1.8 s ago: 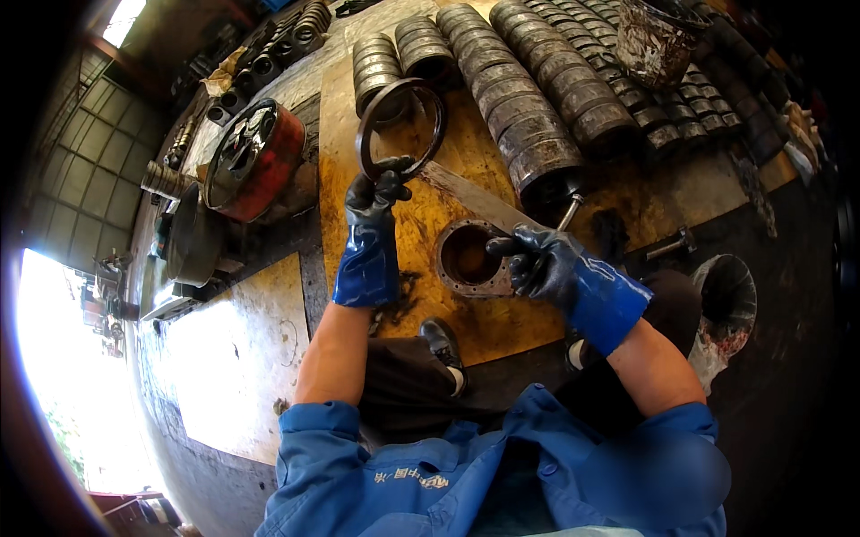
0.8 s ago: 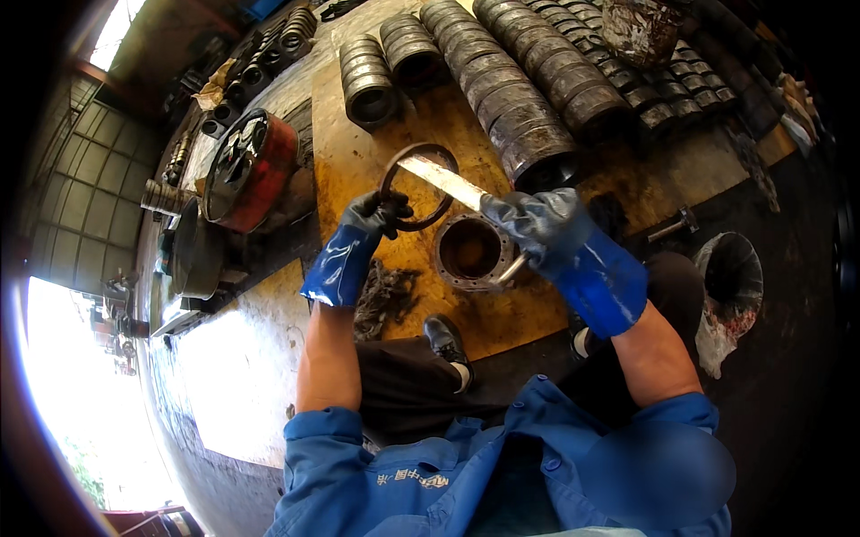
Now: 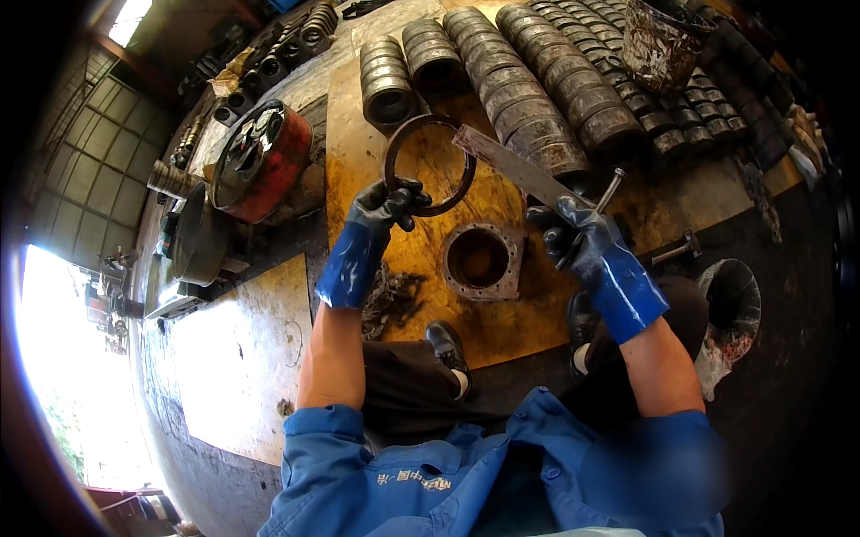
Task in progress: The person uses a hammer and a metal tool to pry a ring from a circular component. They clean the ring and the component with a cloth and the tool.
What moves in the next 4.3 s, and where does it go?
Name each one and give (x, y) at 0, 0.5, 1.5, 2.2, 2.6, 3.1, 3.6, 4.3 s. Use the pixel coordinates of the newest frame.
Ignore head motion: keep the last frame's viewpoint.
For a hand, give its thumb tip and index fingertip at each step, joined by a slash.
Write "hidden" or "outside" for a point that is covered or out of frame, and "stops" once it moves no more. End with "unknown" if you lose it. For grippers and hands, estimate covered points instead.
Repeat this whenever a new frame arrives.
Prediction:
dark metal ring: (430, 165) (423, 161) (435, 170) (440, 158) (493, 158) (505, 151) (503, 163) (451, 156)
flat metal scraper with T-handle tool: (519, 169) (502, 191) (490, 185) (531, 160) (547, 161) (504, 166) (516, 173) (483, 187)
left hand: (403, 189)/(413, 186) (403, 187)/(411, 180) (413, 190)/(420, 185) (423, 187)/(428, 177) (444, 203)/(451, 190) (426, 192)/(426, 179) (473, 169)/(468, 173) (428, 176)/(433, 170)
right hand: (561, 196)/(546, 196) (549, 210)/(533, 211) (549, 220)/(544, 205) (576, 195)/(559, 189) (563, 193)/(549, 188) (535, 200)/(524, 193) (544, 211)/(544, 184) (520, 217)/(513, 206)

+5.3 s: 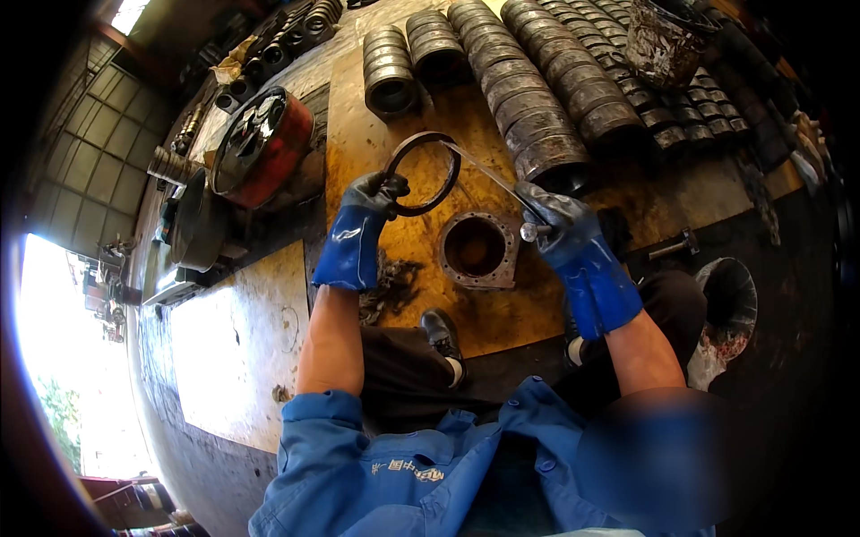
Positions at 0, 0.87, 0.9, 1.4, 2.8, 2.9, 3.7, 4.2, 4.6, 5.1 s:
dark metal ring: (422, 173) (416, 133) (414, 131) (427, 173) (433, 166) (435, 165) (425, 153) (340, 106) (370, 112) (405, 142)
flat metal scraper with T-handle tool: (494, 179) (485, 202) (485, 199) (504, 170) (502, 166) (498, 169) (502, 154) (443, 143) (447, 145) (492, 182)
left hand: (395, 180)/(402, 181) (397, 166)/(405, 160) (396, 165)/(404, 160) (407, 187)/(413, 187) (398, 179)/(410, 181) (400, 177)/(411, 179) (399, 171)/(410, 170) (365, 151)/(374, 148) (384, 151)/(403, 142) (403, 178)/(404, 172)
right hand: (537, 216)/(526, 187) (524, 220)/(510, 223) (527, 219)/(511, 222) (534, 198)/(526, 192) (555, 191)/(539, 191) (555, 194)/(539, 195) (583, 175)/(562, 176) (525, 184)/(486, 180) (506, 200)/(480, 186) (554, 199)/(526, 220)

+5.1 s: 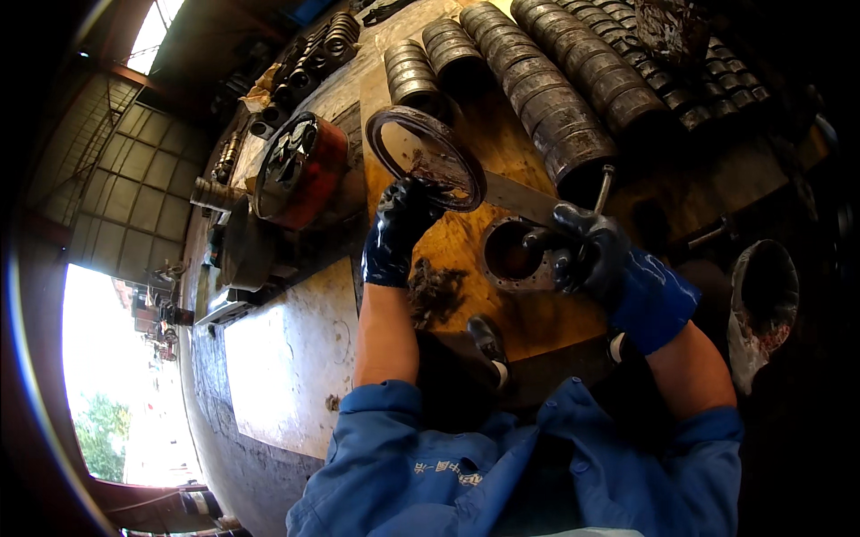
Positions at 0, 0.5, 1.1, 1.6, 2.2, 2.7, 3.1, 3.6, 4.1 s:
dark metal ring: (426, 158) (451, 202) (460, 196) (462, 191) (458, 191) (461, 199) (504, 126) (579, 143) outside
flat metal scraper with T-handle tool: (504, 192) (517, 182) (535, 183) (543, 194) (594, 139) (655, 91) (633, 131) (636, 160) outside
left hand: (428, 194)/(428, 187) (418, 208)/(433, 205) (416, 216)/(430, 192) (421, 215)/(430, 190) (428, 216)/(431, 206) (434, 218)/(442, 211) (479, 159)/(485, 147) (562, 191)/(563, 173) (488, 181)/(488, 172)
right hand: (565, 202)/(542, 225) (592, 200)/(568, 208) (593, 194)/(575, 204) (586, 213)/(568, 227) (646, 179)/(625, 173) (707, 156)/(679, 148) (694, 173)/(666, 170) (677, 183)/(653, 186) outside

